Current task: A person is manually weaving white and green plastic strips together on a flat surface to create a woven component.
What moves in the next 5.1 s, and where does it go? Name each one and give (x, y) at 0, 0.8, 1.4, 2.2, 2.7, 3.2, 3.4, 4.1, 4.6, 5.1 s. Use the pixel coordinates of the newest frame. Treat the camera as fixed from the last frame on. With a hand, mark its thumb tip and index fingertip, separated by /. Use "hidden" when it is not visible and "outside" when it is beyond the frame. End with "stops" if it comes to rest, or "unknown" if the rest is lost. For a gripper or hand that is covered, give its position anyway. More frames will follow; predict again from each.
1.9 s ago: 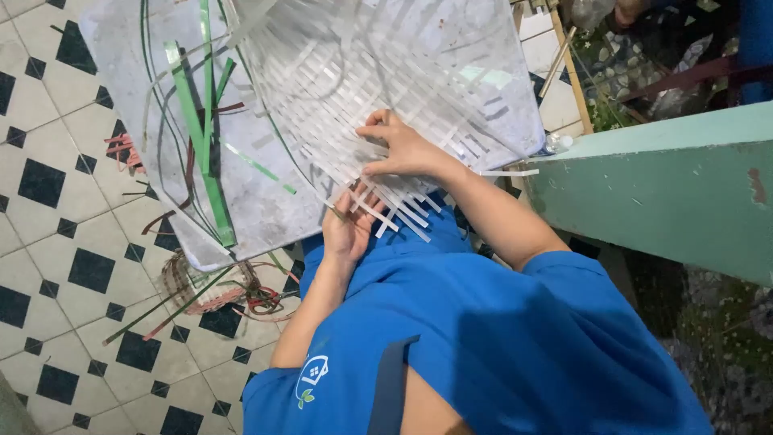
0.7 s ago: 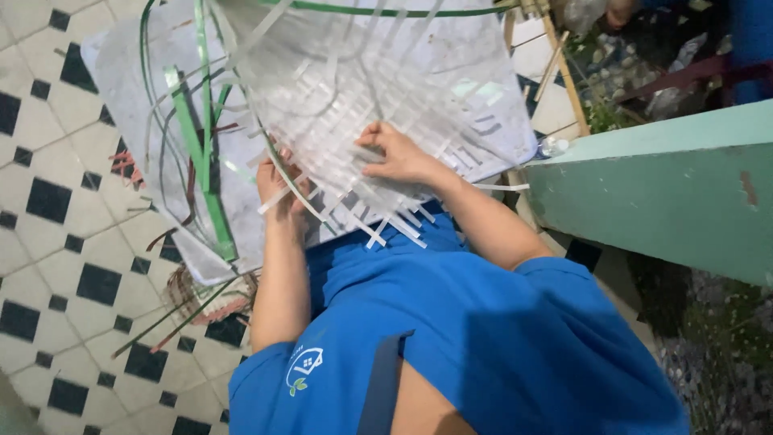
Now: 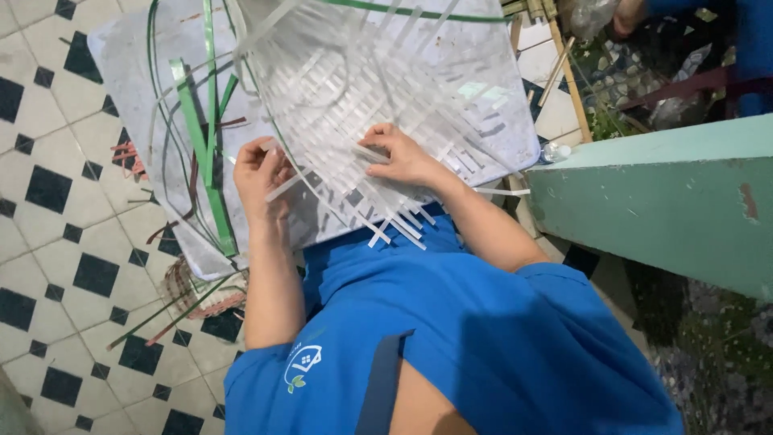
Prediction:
white and green woven plastic piece: (356, 103) (353, 102) (365, 95) (372, 101) (362, 94) (353, 76) (356, 78) (352, 78) (374, 57) (350, 56)
white plastic strip: hidden (241, 198) (323, 245) (237, 273) (239, 258) (246, 190) (249, 201) (260, 201) stops
left hand: (279, 148)/(269, 143) (280, 109)/(255, 90) (267, 228)/(312, 225) (231, 249)/(239, 245) (236, 237)/(218, 216) (257, 196)/(231, 165) (249, 187)/(219, 158) (193, 84)/(178, 46) (272, 134)/(266, 100) (362, 197)/(314, 166)
right hand: (366, 174)/(360, 146) (348, 156)/(330, 149) (308, 317)/(307, 316) (340, 220)/(310, 166) (382, 197)/(354, 170) (419, 152)/(404, 142) (416, 172)/(398, 145) (349, 150)/(334, 144) (402, 130)/(407, 120) (395, 130)/(399, 116)

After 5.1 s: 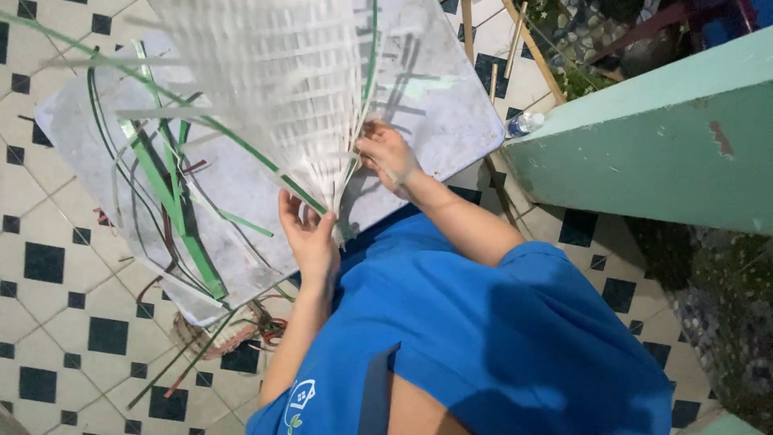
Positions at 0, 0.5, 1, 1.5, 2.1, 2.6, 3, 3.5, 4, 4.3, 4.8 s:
white and green woven plastic piece: (290, 79) (285, 88) (229, 111) (216, 115) (252, 104) (207, 109) (199, 117) (249, 115) (244, 109) (236, 105) (253, 108)
thin white plastic strip: (396, 179) (396, 174) (423, 228) (406, 230) (413, 216) (388, 217) (380, 220) (375, 237) (379, 234) (369, 229) (375, 221)
left hand: (334, 213)/(280, 193) (353, 183)/(324, 169) (340, 195)/(318, 189) (321, 186)/(280, 179) (330, 199)/(289, 179) (322, 202)/(287, 194) (324, 198)/(284, 193) (311, 208)/(268, 197) (323, 210)/(278, 194) (318, 209)/(272, 193) (317, 211)/(275, 187)
right hand: (353, 141)/(355, 125) (354, 148)/(349, 119) (334, 136)/(344, 124) (338, 162)/(342, 143) (330, 152)/(337, 152) (326, 131)/(328, 131) (318, 129)/(320, 133) (320, 126)/(324, 125) (315, 125)/(324, 127) (313, 128)/(320, 131) (322, 120)/(328, 129)

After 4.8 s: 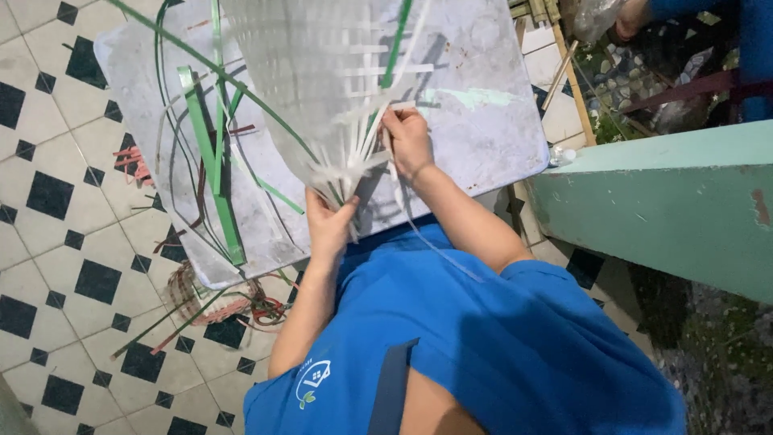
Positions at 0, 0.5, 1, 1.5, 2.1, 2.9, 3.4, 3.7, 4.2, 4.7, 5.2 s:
white and green woven plastic piece: (320, 85) (353, 72) (378, 69) (377, 61) (385, 76) (382, 82) (381, 75) (385, 77) (386, 79) (391, 72) (376, 65)
thin white plastic strip: (411, 220) (380, 216) (393, 220) (414, 218) (410, 220) (402, 231) (395, 226) (405, 222) (372, 226) (350, 233) (353, 245)
left hand: (357, 199)/(322, 166) (338, 188)/(296, 147) (310, 170)/(321, 137) (328, 157)/(342, 149) (343, 164)/(344, 144) (340, 167)/(345, 142) (349, 165)/(346, 144) (344, 166)/(347, 143) (350, 158)/(350, 156) (358, 153)/(357, 153) (359, 144)/(360, 142)
right hand: (382, 110)/(385, 120) (387, 120)/(399, 107) (410, 151)/(415, 146) (367, 145)/(359, 141) (367, 161)/(364, 156) (391, 188)/(385, 184) (352, 169)/(365, 171) (412, 164)/(399, 153) (372, 192)/(372, 188) (363, 199)/(364, 199) (403, 156)/(407, 155)

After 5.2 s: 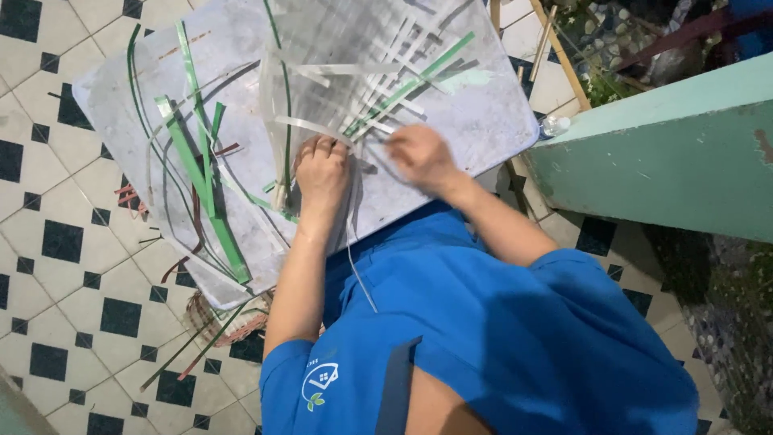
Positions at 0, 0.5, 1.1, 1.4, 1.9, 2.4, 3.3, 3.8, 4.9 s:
white and green woven plastic piece: (344, 66) (355, 76) (348, 77) (348, 76) (337, 70) (330, 72) (351, 84) (349, 86) (343, 81)
thin white plastic strip: (350, 248) (345, 258) (348, 258) (364, 258) (433, 193) (436, 230) (438, 199) (438, 201) (450, 194)
left hand: (341, 148)/(342, 145) (342, 165)/(345, 144) (336, 169)/(344, 142) (340, 163)/(341, 146) (326, 152)/(328, 150) (325, 158)/(317, 162) (341, 173)/(339, 154) (346, 173)/(339, 154) (341, 164)/(335, 146)
right hand: (386, 152)/(390, 150) (361, 205)/(361, 196) (354, 224)/(352, 222) (375, 218)/(364, 217) (398, 182)/(406, 187) (406, 177)/(407, 184) (414, 172)/(411, 176) (412, 176)/(408, 182) (421, 181)/(415, 189)

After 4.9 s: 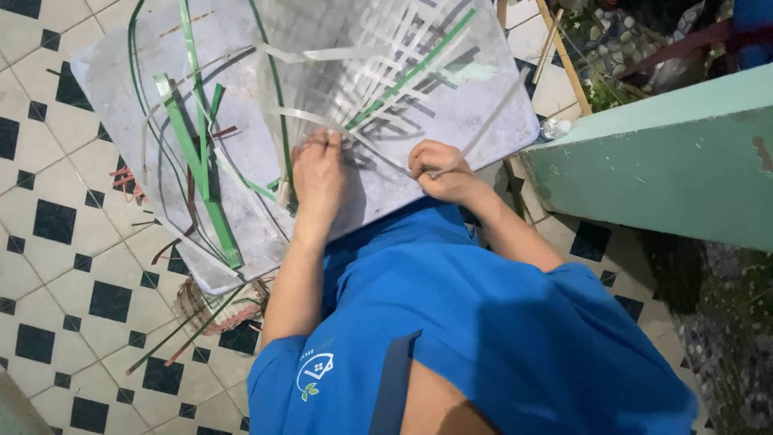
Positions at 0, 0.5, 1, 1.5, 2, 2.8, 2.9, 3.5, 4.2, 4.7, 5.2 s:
white and green woven plastic piece: (348, 66) (346, 66) (348, 68) (349, 70) (341, 69) (337, 69) (334, 71) (342, 66) (362, 78) (376, 65) (372, 68)
thin white plastic strip: (453, 164) (438, 184) (412, 189) (405, 179) stops
left hand: (342, 151)/(337, 132) (336, 140)/(336, 141) (334, 138)/(333, 140) (334, 140)/(333, 142) (270, 129)/(256, 106) (300, 151)/(285, 111) (306, 158)/(287, 117) (310, 166)/(276, 119) (309, 166)/(283, 123) (339, 168)/(329, 161) (387, 127)/(392, 127)
right hand: (422, 171)/(415, 179) (421, 186)/(415, 194) (406, 206)/(398, 176) (401, 209)/(405, 199) (339, 146)/(348, 141) (344, 150)/(344, 129) (344, 145)/(347, 132) (367, 148)/(351, 126) (360, 78)/(361, 73) (354, 95)/(365, 94) (359, 91)/(371, 90)

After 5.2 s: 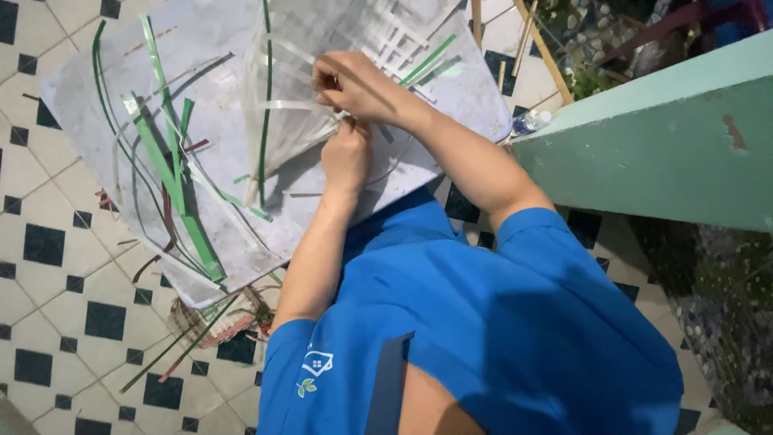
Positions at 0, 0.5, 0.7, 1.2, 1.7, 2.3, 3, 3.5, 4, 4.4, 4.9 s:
left hand: (356, 129)/(360, 129) (299, 139)/(305, 122) (319, 133)/(331, 111) (320, 125)/(317, 112) (336, 114)/(329, 107) (323, 122)/(318, 117) (337, 130)/(337, 130) (337, 135)/(331, 123) (337, 135)/(325, 125) (343, 137)/(336, 133) (343, 138)/(332, 136)
right hand: (319, 95)/(330, 92) (308, 103)/(315, 94) (315, 109)/(324, 104) (312, 113)/(316, 105) (378, 141)/(364, 131) (343, 138)/(341, 134) (345, 123)/(349, 115) (339, 135)/(344, 127) (339, 110)/(347, 101) (376, 142)/(362, 125) (353, 130)/(359, 131)

